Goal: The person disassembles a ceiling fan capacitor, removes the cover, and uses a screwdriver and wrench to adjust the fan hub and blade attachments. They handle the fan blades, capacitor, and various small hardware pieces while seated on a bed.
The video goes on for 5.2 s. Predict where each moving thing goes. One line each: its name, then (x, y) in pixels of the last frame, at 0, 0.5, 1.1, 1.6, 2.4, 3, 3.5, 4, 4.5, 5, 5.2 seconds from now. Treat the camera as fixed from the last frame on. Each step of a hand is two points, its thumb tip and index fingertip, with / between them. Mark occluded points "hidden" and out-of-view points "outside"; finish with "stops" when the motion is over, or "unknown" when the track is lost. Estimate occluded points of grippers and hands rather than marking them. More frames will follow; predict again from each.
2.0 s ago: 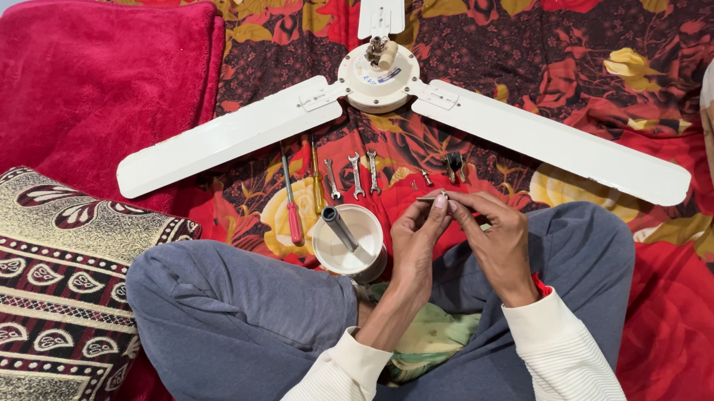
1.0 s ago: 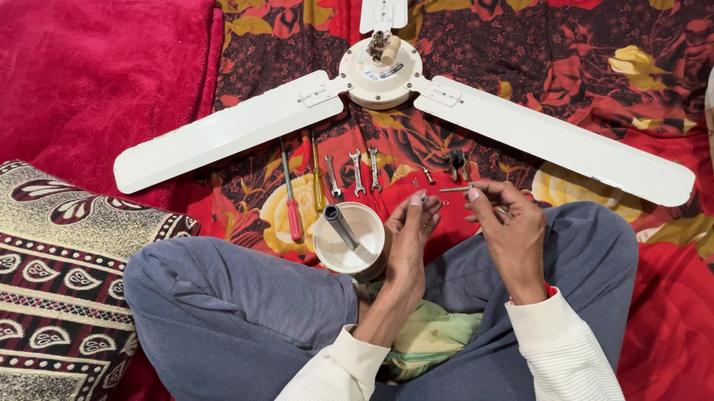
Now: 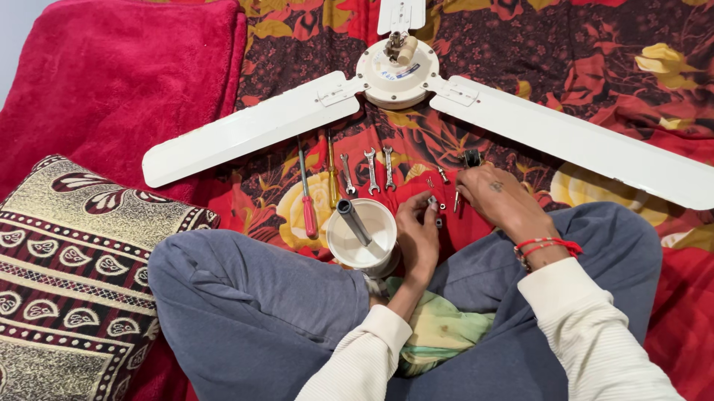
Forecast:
cream canopy cup: (361, 234) (361, 234) (361, 234) (361, 234) (361, 234) (376, 228) (398, 192) (391, 201) (450, 149) (460, 137) (462, 133)
bluish-white canopy cup: (382, 266) (382, 266) (382, 266) (382, 266) (382, 266) (388, 266) (392, 248) (393, 258) (396, 250) (399, 249) (404, 248)
dark metal downrod: (354, 223) (354, 223) (354, 223) (354, 223) (354, 223) (374, 214) (404, 153) (396, 173) (403, 209) (408, 204) (410, 203)
small square metal washer: (438, 223) (438, 223) (442, 220) hidden hidden (434, 198) stops
left hand: (432, 204)/(426, 195) (429, 202)/(423, 194) (424, 200)/(421, 194) (426, 205)/(425, 191) (420, 310)/(424, 290) (382, 262)/(356, 213) (397, 230)/(374, 190) (390, 233)/(377, 195) (396, 236)/(392, 215) stops
right hand: (460, 189)/(466, 187) (454, 186)/(461, 184) (443, 223)/(444, 212) (437, 204)/(437, 189) (424, 204)/(421, 184) (393, 256)/(389, 221) (397, 230)/(401, 187) (379, 236)/(397, 184) (424, 191)/(447, 152) (449, 181)/(472, 141) (454, 176)/(472, 141)

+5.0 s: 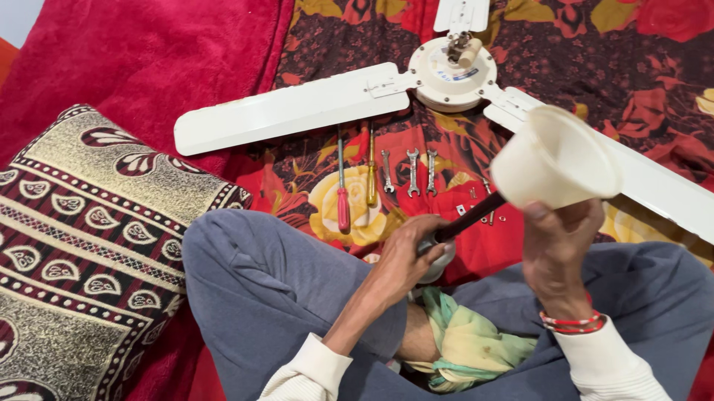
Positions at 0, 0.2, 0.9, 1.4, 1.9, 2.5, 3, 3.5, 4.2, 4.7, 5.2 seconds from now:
cream canopy cup: (557, 159) (563, 155) (646, 88) (558, 148) (508, 163) (497, 176) (569, 146) (650, 96) (649, 108) stops
bluish-white canopy cup: (434, 258) (440, 259) (426, 258) (427, 257) (427, 253) (432, 253) (428, 252) (418, 252) (425, 255) (424, 234) (429, 234)
dark metal downrod: (469, 217) (475, 216) (441, 210) (432, 205) (425, 196) (424, 197) (408, 211) (388, 214) (403, 202) (437, 175) (460, 162)
left hand: (448, 247)/(446, 224) (451, 245)/(448, 224) (431, 237)/(433, 229) (422, 234)/(431, 223) (417, 227)/(430, 213) (418, 236)/(426, 211) (425, 239)/(423, 222) (417, 241)/(410, 221) (410, 245)/(414, 208) (444, 258)/(410, 195) (450, 247)/(412, 199)
right hand: (531, 202)/(554, 164) (538, 198)/(557, 164) (654, 158)/(631, 115) (538, 181)/(602, 119) (502, 193)/(538, 141) (492, 199)/(518, 148) (562, 172)/(602, 117) (634, 113)/(665, 71) (430, 243)/(435, 200) (431, 201)/(436, 193) (445, 196)/(441, 194)

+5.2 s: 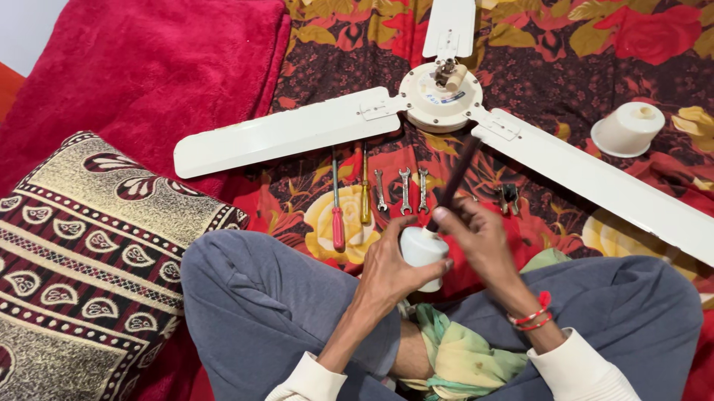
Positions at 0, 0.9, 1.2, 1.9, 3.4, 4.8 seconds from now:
bluish-white canopy cup: (424, 253) (394, 227) (374, 218) (525, 121) (582, 105) (582, 105)
dark metal downrod: (453, 184) (369, 197) (402, 243) outside hidden (673, 146)
left hand: (445, 266)/(407, 219) (390, 212)/(386, 211) (355, 199)/(370, 200) (548, 133)/(496, 87) (550, 127)/(559, 75) (365, 177)/(366, 171)
right hand: (439, 216)/(435, 214) (419, 260)/(415, 233) (439, 281)/(428, 256) outside/(700, 139) (612, 149)/(671, 108) (502, 180)/(529, 139)

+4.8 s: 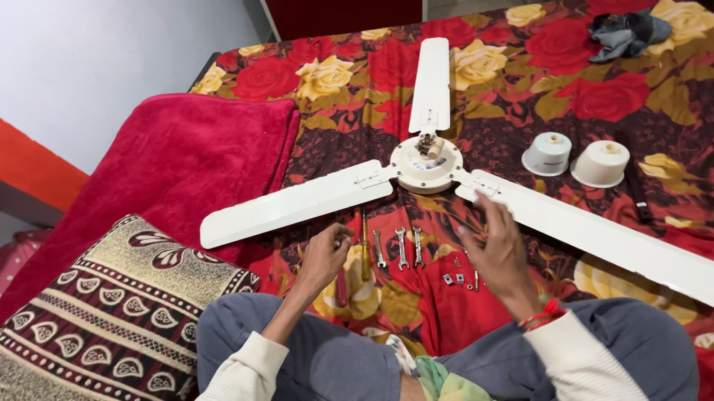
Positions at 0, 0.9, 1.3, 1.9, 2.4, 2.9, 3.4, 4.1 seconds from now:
red-handled screwdriver: (340, 281) (340, 281) (340, 281) (340, 281) (340, 281) (340, 281) (340, 281) (325, 271)
left hand: (349, 236)/(350, 231) (350, 244)/(338, 222) (305, 230)/(296, 180) (288, 235)/(284, 185) (294, 240)/(286, 191) (292, 231)/(287, 180) (343, 243)/(331, 242) (332, 253)/(323, 239)
right hand: (462, 230)/(478, 194) (403, 279)/(398, 254) (401, 282)/(395, 257) (403, 283)/(394, 261) stops

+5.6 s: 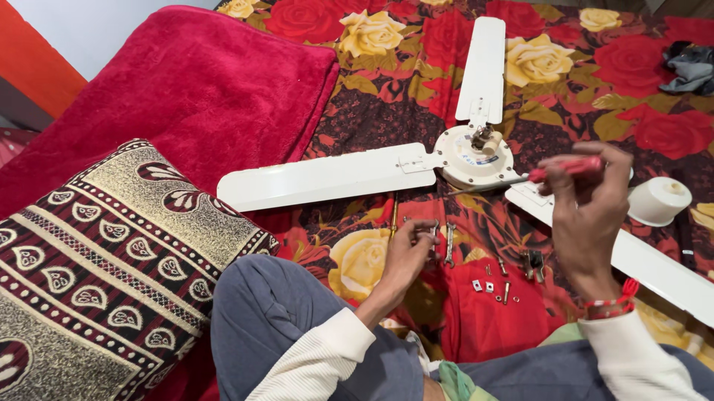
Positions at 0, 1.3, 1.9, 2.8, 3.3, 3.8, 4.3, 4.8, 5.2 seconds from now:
red-handled screwdriver: (533, 176) (461, 321) stops
yellow-handled screwdriver: (394, 217) (441, 236) (484, 121) (459, 122) (455, 123) (462, 121) (459, 125) stops
left hand: (428, 236)/(433, 224) (455, 248)/(460, 252) (470, 275)/(457, 276) (468, 274)/(462, 274) (468, 275)/(461, 275) (473, 276)/(460, 277) (468, 277)/(460, 275) (470, 275)/(462, 273) (474, 273)/(462, 273)
right hand: (552, 161)/(579, 155) (463, 257)/(461, 238) (492, 102)/(509, 91) (463, 103)/(477, 94) (457, 99)/(469, 93) (468, 91)/(475, 93) (466, 96)/(468, 101) (466, 96)/(466, 101) (460, 105)/(469, 100)

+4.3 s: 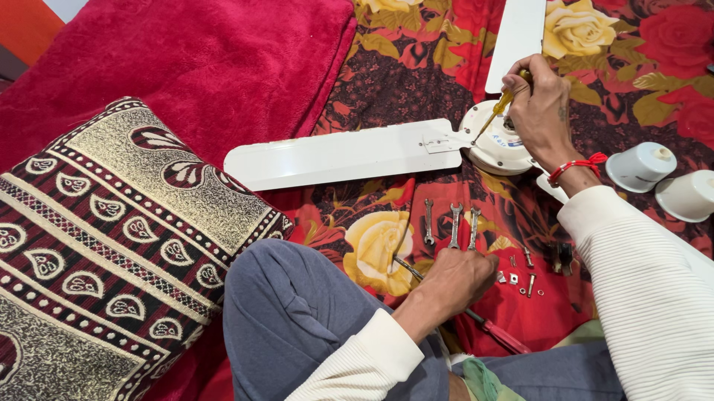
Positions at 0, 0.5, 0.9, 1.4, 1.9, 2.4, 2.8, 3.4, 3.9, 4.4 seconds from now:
red-handled screwdriver: (473, 316) (473, 316) (473, 316) (473, 316) (473, 316) (473, 316) (473, 316) (471, 316) (478, 295) (527, 238)
yellow-handled screwdriver: (499, 107) (497, 107) (495, 109) (490, 131) (489, 124) (489, 127) (493, 128) (520, 248) (496, 319) (496, 319)
left hand: (488, 275)/(480, 272) (491, 273)/(481, 270) (496, 271)/(482, 270) (496, 270)/(482, 270) (498, 270)/(483, 268) (497, 269)/(490, 268) (493, 267)/(485, 266) (466, 318)/(473, 299) (456, 294)/(471, 290) (487, 241)/(488, 232)
right hand: (510, 72)/(511, 79) (510, 73)/(508, 79) (499, 82)/(508, 78) (500, 130)/(521, 122) (498, 127)/(500, 114) (506, 119)/(516, 108) (503, 130)/(519, 116) (521, 262)/(527, 248) (505, 303)/(490, 278) (560, 234)/(554, 221)

